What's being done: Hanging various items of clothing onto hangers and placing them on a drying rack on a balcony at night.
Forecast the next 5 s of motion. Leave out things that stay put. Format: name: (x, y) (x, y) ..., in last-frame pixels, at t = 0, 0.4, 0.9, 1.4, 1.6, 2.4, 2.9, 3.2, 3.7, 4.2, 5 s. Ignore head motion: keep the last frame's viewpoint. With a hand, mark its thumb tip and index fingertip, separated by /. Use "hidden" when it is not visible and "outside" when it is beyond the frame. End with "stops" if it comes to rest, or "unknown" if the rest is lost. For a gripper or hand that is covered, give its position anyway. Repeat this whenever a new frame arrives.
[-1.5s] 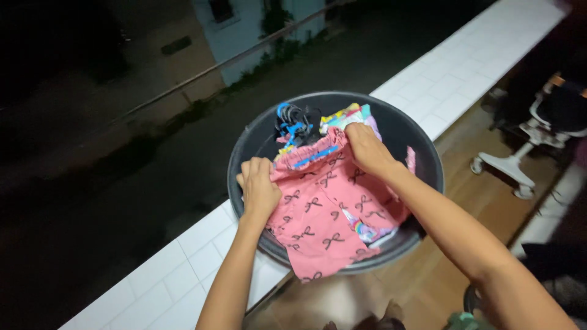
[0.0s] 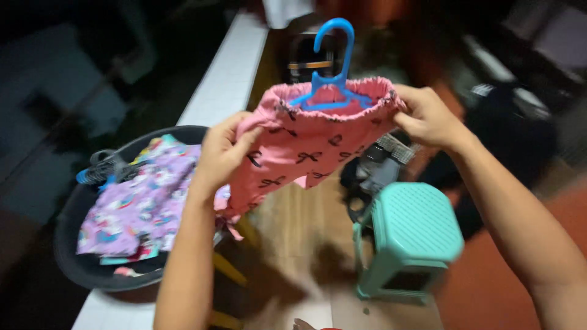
pink bow-print pants on a blue hanger: (307, 142) (427, 249) (425, 301) (417, 289) (418, 291) (445, 291) (478, 275) (461, 269) (458, 284) (456, 283) (448, 289)
left hand: (258, 132)/(262, 130) (362, 214)/(371, 215) (372, 249)/(381, 251) (366, 253)/(375, 256) (367, 254)/(375, 258) (376, 286)/(371, 286) (354, 292)/(354, 286) (334, 257)/(339, 246) (356, 270)/(348, 245) (346, 283)/(341, 253) (340, 305)/(328, 259)
right hand: (397, 114)/(373, 94) (474, 230)/(467, 212) (488, 282)/(463, 281) (481, 276)/(456, 281) (479, 275)/(455, 280) (513, 290)/(492, 282) (572, 298)/(537, 275) (562, 304)/(529, 282) (536, 311)/(507, 289) (546, 317)/(524, 297) (541, 319)/(524, 305)

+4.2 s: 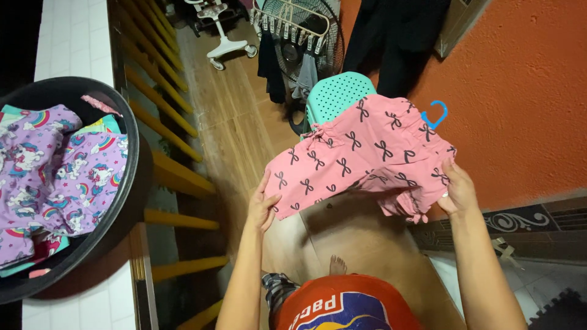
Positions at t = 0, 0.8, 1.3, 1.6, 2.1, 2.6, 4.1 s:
pink bow-print pants on a blue hanger: (371, 158) (366, 165) (367, 164) (367, 164) (354, 183) (317, 200) (287, 174)
left hand: (280, 195)/(271, 170) (279, 217)/(259, 180) (278, 218)/(259, 180) (278, 218)/(259, 181) (284, 184)/(274, 158) (287, 188)/(298, 181) (244, 184)/(257, 177)
right hand: (445, 159)/(429, 148) (443, 162)/(431, 155) (443, 160)/(432, 155) (443, 160)/(431, 154) (387, 171)/(379, 172) (362, 169)/(350, 167) (384, 181)/(381, 167)

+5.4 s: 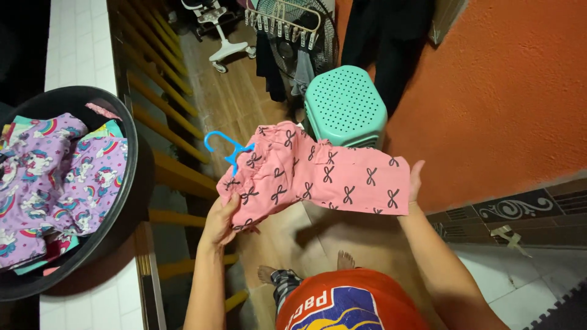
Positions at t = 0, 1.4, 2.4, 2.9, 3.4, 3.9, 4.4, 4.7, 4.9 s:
pink bow-print pants on a blue hanger: (301, 177) (285, 189) (304, 207) (308, 160) (294, 51) outside outside outside outside
left hand: (238, 193)/(250, 183) (235, 198)/(244, 188) (259, 198)/(273, 196) (286, 146)/(279, 133) (269, 60)/(287, 14) outside outside unknown
right hand: (421, 161)/(384, 155) (376, 190)/(368, 195) (333, 168)/(332, 177) (346, 146)/(351, 142) (313, 51)/(310, 10) outside outside unknown

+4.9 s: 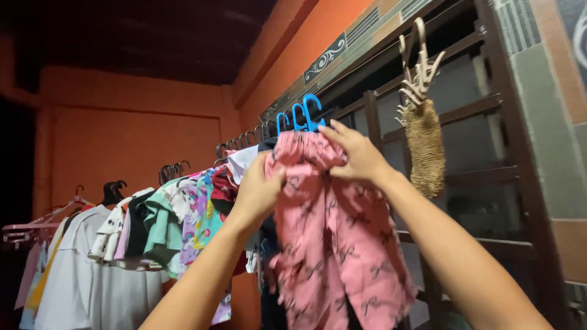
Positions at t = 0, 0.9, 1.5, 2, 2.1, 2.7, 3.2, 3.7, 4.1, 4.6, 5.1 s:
pink bow-print pants on a blue hanger: (332, 231) (305, 230) (245, 238) (252, 238) (252, 244) hidden hidden hidden hidden hidden hidden
left hand: (283, 169)/(280, 158) (269, 156)/(262, 137) (215, 199)/(207, 163) (205, 269)/(197, 220) (191, 326)/(178, 265) unknown
right hand: (332, 172)/(322, 126) (307, 171)/(304, 132) (265, 207)/(257, 167) (253, 230)/(256, 184) (248, 269)/(250, 219) unknown

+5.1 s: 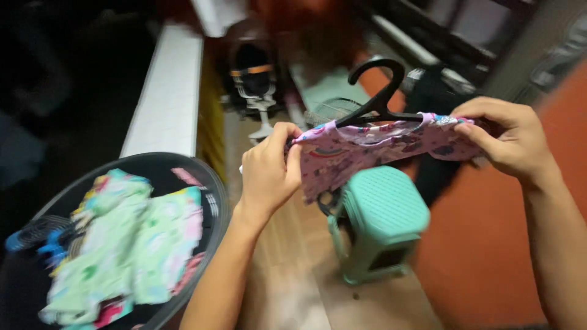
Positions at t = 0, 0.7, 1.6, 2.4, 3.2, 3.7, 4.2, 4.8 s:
purple unicorn shirt on a black hanger: (371, 151) (469, 264) (448, 264) (464, 260) (453, 268) (446, 268) (442, 269) (426, 262)
left hand: (299, 143)/(297, 135) (389, 218)/(383, 217) (372, 235)/(373, 243) (369, 243)/(367, 229) (382, 263)/(372, 230) (368, 277)/(353, 225) (360, 279)/(347, 226) (340, 270)/(329, 229)
right hand: (459, 128)/(454, 122) (502, 240)/(491, 245) (480, 240)/(470, 246) (516, 246)/(502, 249) (500, 261)/(488, 266) (501, 260)/(489, 265) (496, 258)/(485, 262) (489, 257)/(480, 258)

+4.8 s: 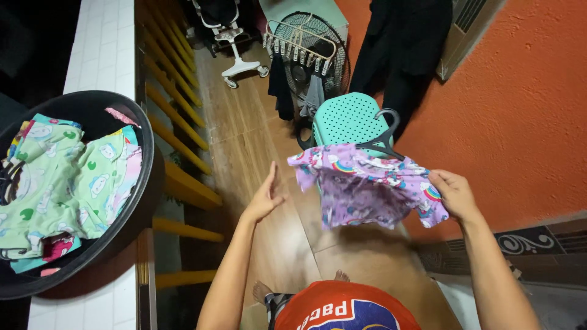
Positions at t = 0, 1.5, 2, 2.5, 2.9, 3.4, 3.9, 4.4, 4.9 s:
purple unicorn shirt on a black hanger: (365, 185) (338, 186) (339, 185) (343, 188) (343, 189) (317, 187) (340, 201) (349, 172) (378, 172)
left hand: (282, 199)/(273, 161) (286, 192)/(299, 175) (289, 187)/(302, 172) (284, 189)/(297, 173) (284, 190)/(296, 174) (287, 190)/(301, 175) (287, 192)/(306, 178) (291, 201)/(295, 177) (287, 194)/(293, 192)
right hand: (432, 175)/(424, 178) (415, 175)/(429, 154) (407, 190)/(414, 162) (419, 199)/(417, 157) (417, 199)/(416, 157) (396, 166)/(399, 141) (376, 185)/(364, 183) (407, 168)/(389, 168) (446, 168)/(431, 165)

